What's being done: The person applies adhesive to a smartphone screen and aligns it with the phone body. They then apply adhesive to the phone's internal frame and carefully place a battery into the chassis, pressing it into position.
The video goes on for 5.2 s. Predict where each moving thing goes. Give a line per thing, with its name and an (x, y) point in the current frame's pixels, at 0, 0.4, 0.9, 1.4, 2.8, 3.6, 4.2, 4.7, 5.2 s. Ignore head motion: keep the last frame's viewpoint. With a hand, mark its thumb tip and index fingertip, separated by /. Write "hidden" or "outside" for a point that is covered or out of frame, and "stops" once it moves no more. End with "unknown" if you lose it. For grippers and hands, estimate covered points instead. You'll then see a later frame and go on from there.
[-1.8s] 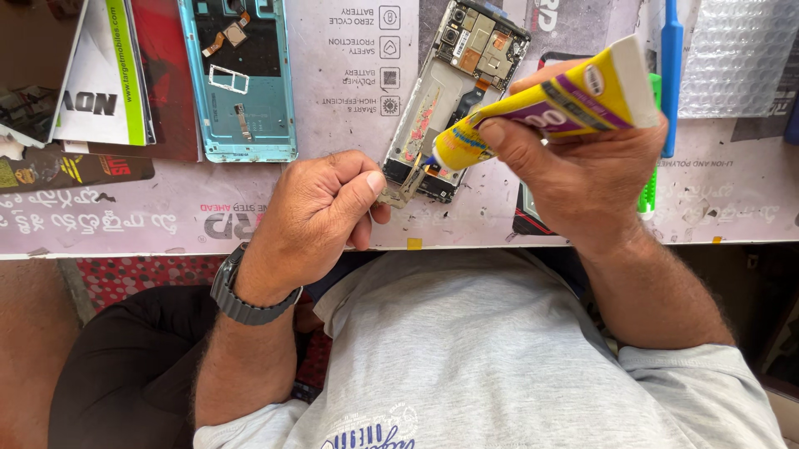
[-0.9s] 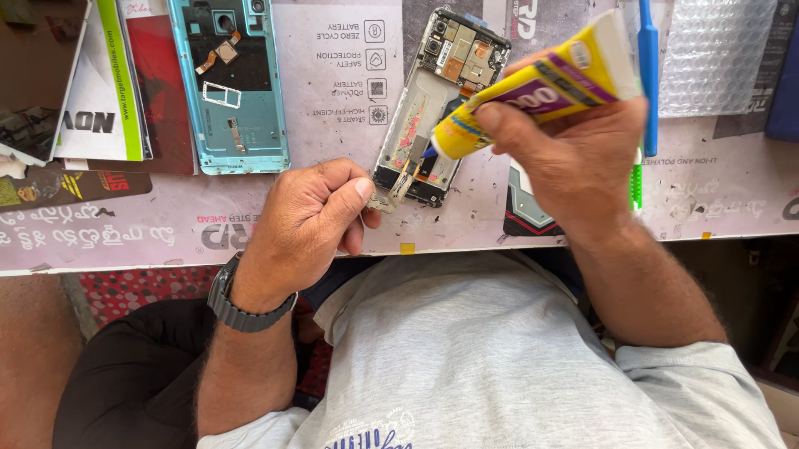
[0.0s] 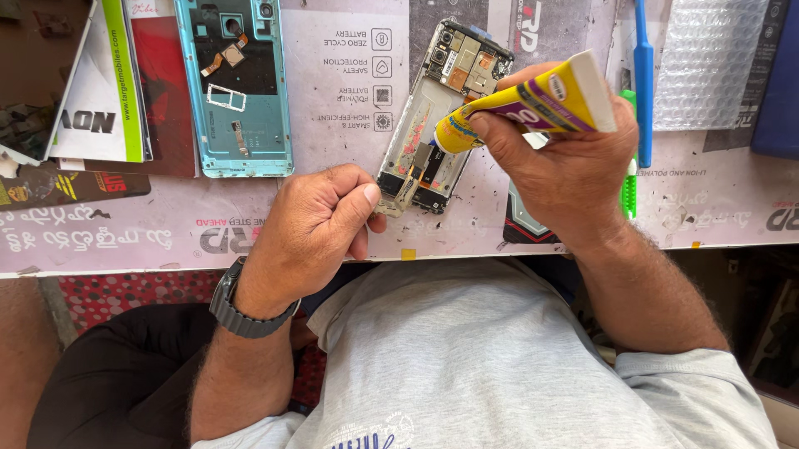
yellow T-7000 glue tube: (524, 107) (511, 88) (525, 51) (534, 40) outside outside outside outside outside
left hand: (373, 189)/(379, 215) (371, 189)/(379, 215) (371, 192)/(380, 217) (373, 192)/(381, 217) (624, 168)/(621, 159) (668, 223)/(646, 201) (671, 215)/(644, 196) (663, 209)/(638, 191) (661, 211)/(635, 194)
right hand: (479, 120)/(501, 87) (477, 103)/(503, 76) (491, 79)/(513, 55) (500, 68)/(523, 40) (783, 180)/(776, 132) (668, 108)/(624, 93) (668, 114)/(630, 119) (659, 113)/(622, 112) (681, 125)/(636, 105)

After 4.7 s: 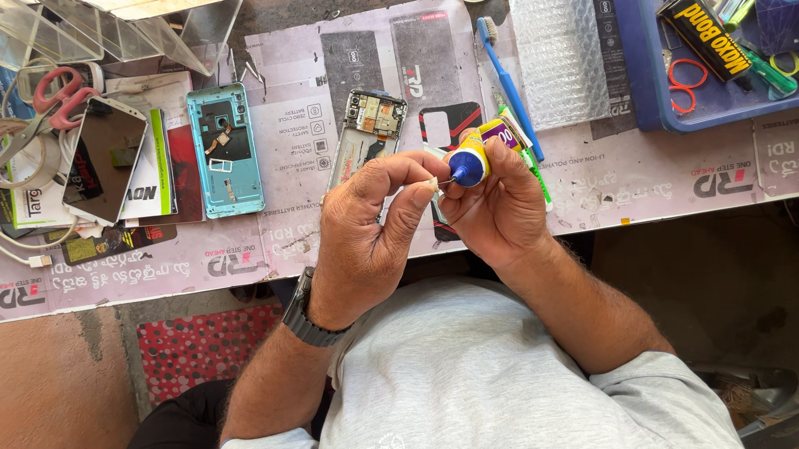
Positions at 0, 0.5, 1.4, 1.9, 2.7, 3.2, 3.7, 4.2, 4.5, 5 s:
yellow T-7000 glue tube: (484, 145) (493, 146) (553, 149) (561, 105) (450, 117) stops
open phone chassis with exposed circuit board: (367, 147) (367, 147) (367, 147) (367, 147) (367, 147) (354, 164) (347, 163) (330, 171) (335, 177) (340, 180)
small white glue cap: (432, 185) (429, 187) (541, 180) (582, 177) hidden hidden hidden hidden hidden hidden
left hand: (431, 186)/(429, 183) (430, 188)/(428, 185) (451, 172)/(444, 174) (293, 208)/(237, 160) (342, 226)/(290, 168) (343, 226)/(294, 168) (333, 224)/(304, 168) (341, 216)/(339, 164) (349, 218)/(354, 192) (346, 222)/(350, 195)
right hand: (504, 142)/(475, 147) (507, 144)/(476, 140) (502, 166)/(520, 142) (570, 124)/(622, 68) (392, 104)/(386, 81) (388, 110)/(391, 95) (385, 125)/(374, 90) (383, 130)/(368, 82) (369, 148)/(352, 92) (382, 146)/(369, 105)

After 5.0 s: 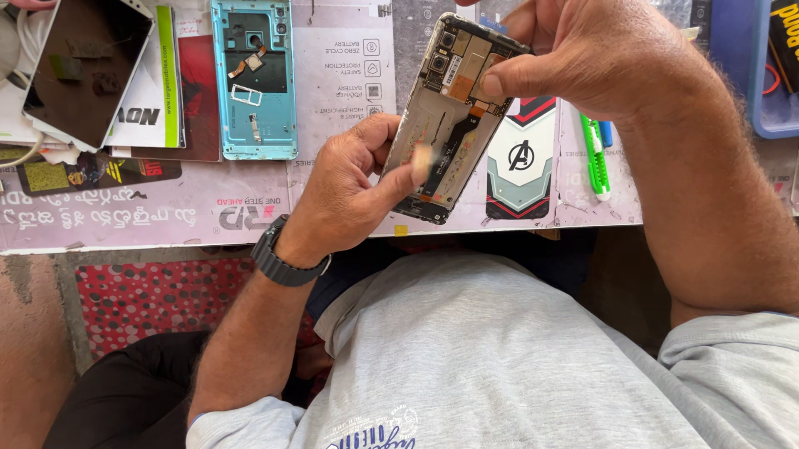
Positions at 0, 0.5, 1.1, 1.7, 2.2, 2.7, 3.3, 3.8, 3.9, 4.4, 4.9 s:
open phone chassis with exposed circuit board: (454, 118) (450, 128) (442, 139) (441, 154) (438, 160) (435, 145) (446, 142) (440, 152) (443, 152) (455, 128) (464, 100)
left hand: (424, 172)/(425, 141) (423, 162)/(423, 146) (425, 153)/(420, 146) (424, 155)/(423, 150) (426, 157)/(429, 145) (424, 140)/(417, 138) (436, 164)/(431, 127) (432, 151)/(429, 130) (432, 148)/(428, 137) (430, 122)/(434, 118) (445, 94)/(443, 84)
right hand: (483, 89)/(475, 36) (486, 99)/(464, 2) (467, 113)/(443, 19) (468, 123)/(438, 30) (465, 124)/(434, 32) (457, 107)/(436, 28) (464, 100)/(454, 30) (466, 109)/(453, 38) (467, 106)/(453, 34) (482, 85)/(470, 3) (497, 62)/outside

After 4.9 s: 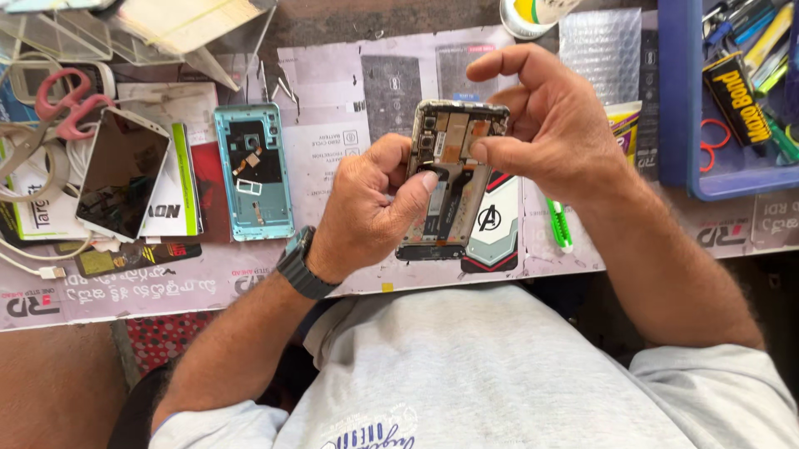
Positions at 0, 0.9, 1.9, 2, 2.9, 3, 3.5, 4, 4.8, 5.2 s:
left hand: (431, 180)/(429, 168) (429, 169)/(433, 146) (421, 174)/(428, 161) (421, 177)/(429, 163) (422, 180)/(424, 167) (418, 180)/(426, 165) (422, 179)/(424, 170) stops
right hand: (477, 154)/(475, 72) (442, 164)/(477, 80) (442, 176)/(469, 99) (440, 174)/(466, 96) (441, 176)/(471, 80) (441, 178)/(470, 81) (449, 184)/(467, 97) (443, 183)/(458, 98) (440, 181)/(452, 99) (440, 181)/(448, 94)

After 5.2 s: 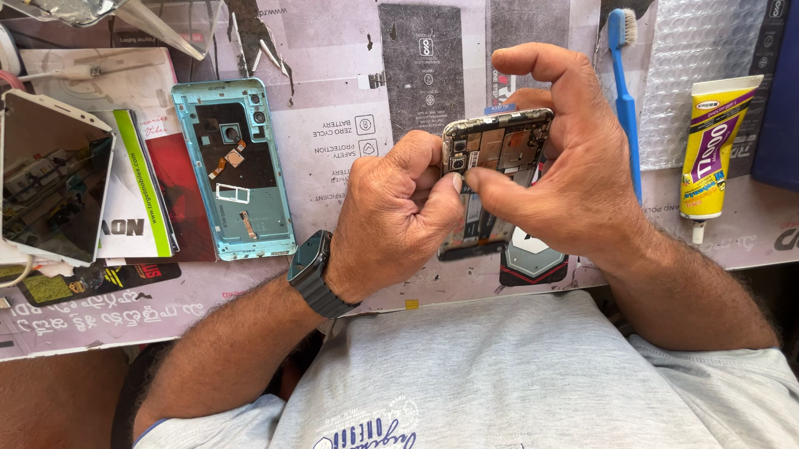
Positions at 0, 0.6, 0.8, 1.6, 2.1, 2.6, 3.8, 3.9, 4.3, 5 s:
left hand: (452, 178)/(457, 171) (451, 179)/(455, 172) (450, 179)/(454, 172) (451, 184)/(458, 173) (452, 188)/(458, 174) (454, 187)/(457, 172) (461, 204)/(462, 175) (463, 204)/(464, 172) (464, 200)/(462, 184) (464, 199)/(467, 185)
right hand: (478, 178)/(506, 61) (477, 182)/(508, 61) (484, 182)/(513, 70) (478, 180)/(511, 77) (476, 182)/(510, 77) (480, 190)/(508, 84) (482, 204)/(515, 84) (487, 205)/(520, 87) (486, 204)/(517, 92) (489, 198)/(522, 95)

